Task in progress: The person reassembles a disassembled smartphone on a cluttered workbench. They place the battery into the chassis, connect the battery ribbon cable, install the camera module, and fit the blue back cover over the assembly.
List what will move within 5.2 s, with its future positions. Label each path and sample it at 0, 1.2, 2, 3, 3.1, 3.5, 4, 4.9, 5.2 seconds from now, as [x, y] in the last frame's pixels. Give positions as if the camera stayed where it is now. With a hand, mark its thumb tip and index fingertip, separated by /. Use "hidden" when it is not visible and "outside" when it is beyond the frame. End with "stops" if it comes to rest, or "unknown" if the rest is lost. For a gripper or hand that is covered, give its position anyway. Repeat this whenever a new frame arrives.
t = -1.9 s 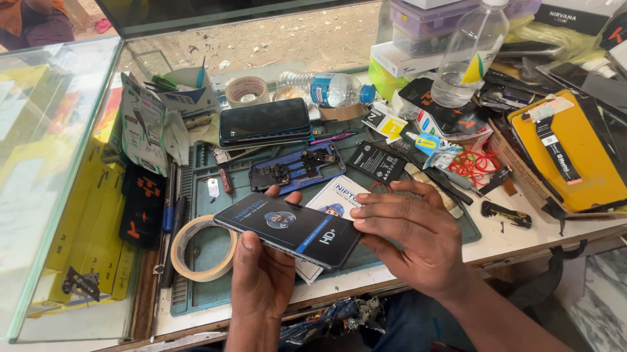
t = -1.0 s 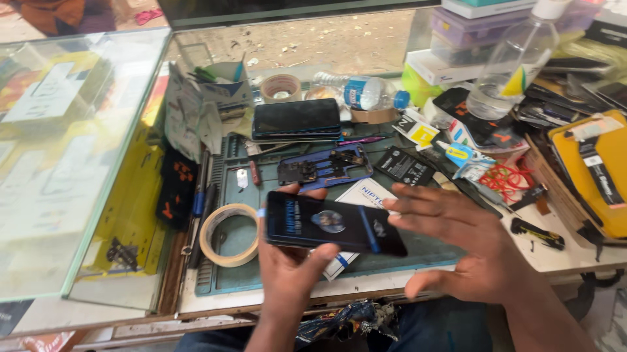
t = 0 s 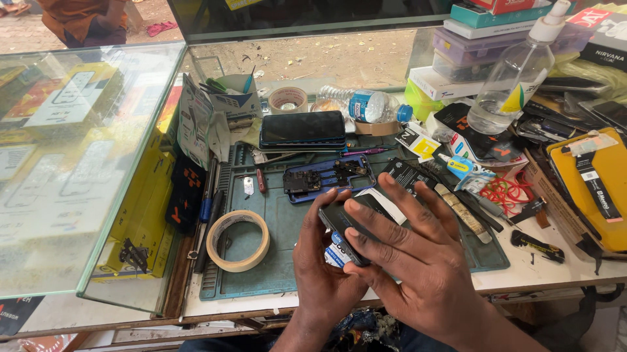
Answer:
smartphone chassis with screen: [345, 230] [343, 223] [360, 211] [383, 221] [372, 230] [360, 235] [361, 240] [378, 230] [381, 234]
white and blue Nipton packet: [362, 215] [362, 215] [362, 215] [357, 246] [356, 249] [371, 259] stops
left hand: [376, 246]/[330, 189] [327, 222]/[302, 189] [305, 218]/[317, 225] [343, 280]/[305, 187] [342, 279]/[303, 186] [334, 271]/[317, 197] [332, 268]/[324, 204] [394, 243]/[396, 213] [392, 239]/[394, 218]
right hand: [350, 270]/[347, 236] [405, 246]/[390, 219] [414, 225]/[401, 212] [430, 216]/[422, 197] [421, 228]/[416, 198] [394, 240]/[397, 190] [407, 237]/[400, 198] [411, 231]/[406, 210] [411, 231]/[405, 211]

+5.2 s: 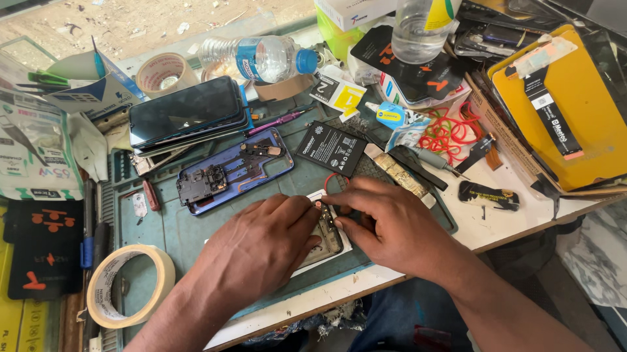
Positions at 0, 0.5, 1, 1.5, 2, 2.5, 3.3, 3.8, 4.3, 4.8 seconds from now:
smartphone chassis with screen: [299, 244] [292, 243] [278, 240] [288, 245] stops
left hand: [315, 246]/[315, 216] [300, 246]/[303, 232] [297, 250]/[295, 232] [301, 232]/[316, 211] [302, 234]/[306, 222] [301, 239]/[303, 229] [268, 280]/[257, 251] [232, 316]/[212, 291] [239, 321]/[212, 292] [238, 320]/[213, 292]
right hand: [340, 225]/[330, 201] [339, 223]/[330, 202] [338, 223]/[328, 202] [338, 227]/[327, 203] [338, 226]/[327, 204] [337, 223]/[327, 202] [340, 227]/[326, 209] [344, 226]/[330, 206] [256, 268]/[245, 253] [277, 255]/[251, 254]

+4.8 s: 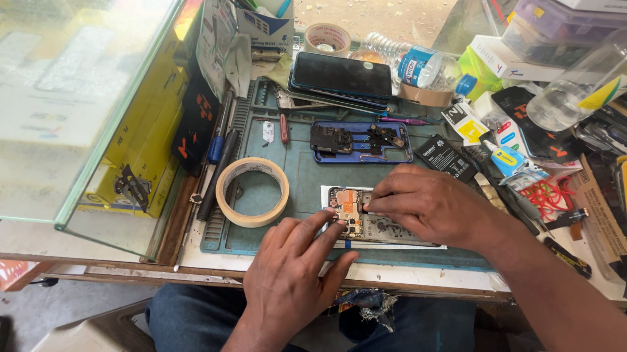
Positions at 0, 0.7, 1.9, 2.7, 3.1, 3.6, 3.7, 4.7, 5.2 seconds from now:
left hand: [352, 256]/[338, 223] [356, 252]/[335, 210] [364, 256]/[334, 209] [361, 254]/[336, 215] [375, 270]/[352, 210] [379, 271]/[350, 213] [379, 268]/[352, 210] stops
right hand: [391, 220]/[370, 209] [392, 223]/[370, 210] [373, 221]/[361, 202] [377, 216]/[370, 202] [396, 226]/[387, 200] [396, 221]/[380, 205] [395, 221]/[372, 203] [387, 220]/[369, 205] [384, 222]/[367, 206]

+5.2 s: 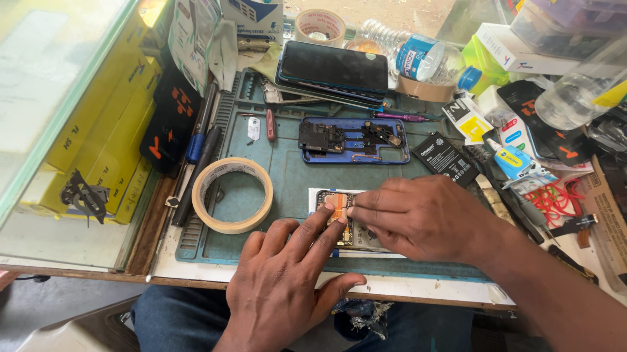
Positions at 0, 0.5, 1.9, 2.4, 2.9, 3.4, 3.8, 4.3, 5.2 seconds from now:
left hand: [362, 279]/[337, 219] [363, 279]/[336, 217] [361, 278]/[336, 218] [361, 279]/[337, 217] [361, 280]/[337, 219] [367, 283]/[339, 213] [372, 284]/[342, 215] [374, 282]/[343, 216] [376, 290]/[343, 213]
right hand: [373, 230]/[356, 213] [367, 226]/[355, 215] [365, 229]/[354, 214] [371, 233]/[354, 215] [370, 226]/[354, 209] [394, 215]/[377, 202] [423, 260]/[394, 229] [397, 249]/[366, 222] [389, 231]/[366, 217]

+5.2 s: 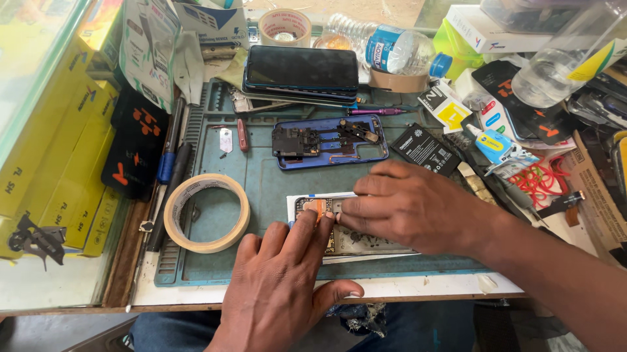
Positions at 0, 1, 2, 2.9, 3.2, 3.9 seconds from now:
black phone battery: [424, 150] [424, 150] [424, 150] [427, 145] [440, 132] [382, 224]
left hand: [359, 288]/[320, 215] [363, 316]/[323, 216] [371, 313]/[328, 209] [370, 305]/[326, 213] [370, 304]/[327, 211] [368, 311]/[321, 213]
right hand: [369, 228]/[344, 216] [373, 229]/[345, 221] [469, 112]/[453, 95] [427, 174]/[440, 127] [441, 160]/[453, 111] [398, 257]/[375, 213]

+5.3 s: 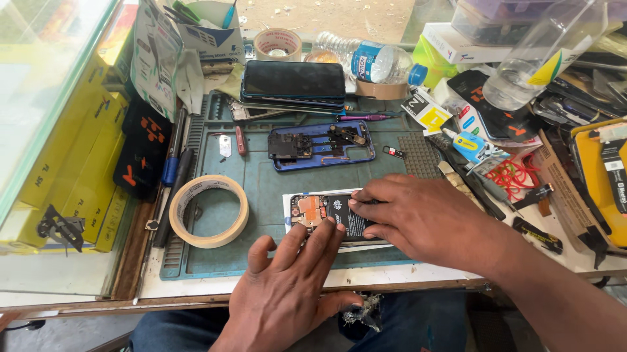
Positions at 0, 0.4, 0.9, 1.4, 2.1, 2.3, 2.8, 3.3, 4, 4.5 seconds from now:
left hand: [357, 300]/[334, 226] [360, 306]/[333, 223] [359, 305]/[336, 226] [357, 301]/[320, 222] [353, 293]/[321, 231] [354, 295]/[326, 232] [356, 297]/[324, 234] [354, 296]/[336, 227] [351, 295]/[330, 227] [350, 296]/[331, 227]
right hand: [367, 236]/[356, 210] [346, 222]/[334, 203] [374, 231]/[364, 194] [374, 220]/[357, 206] [333, 193]/[328, 190] [334, 194]/[331, 193] [336, 198]/[335, 195] [354, 224]/[336, 198] [350, 221]/[333, 203] [347, 221]/[332, 200]

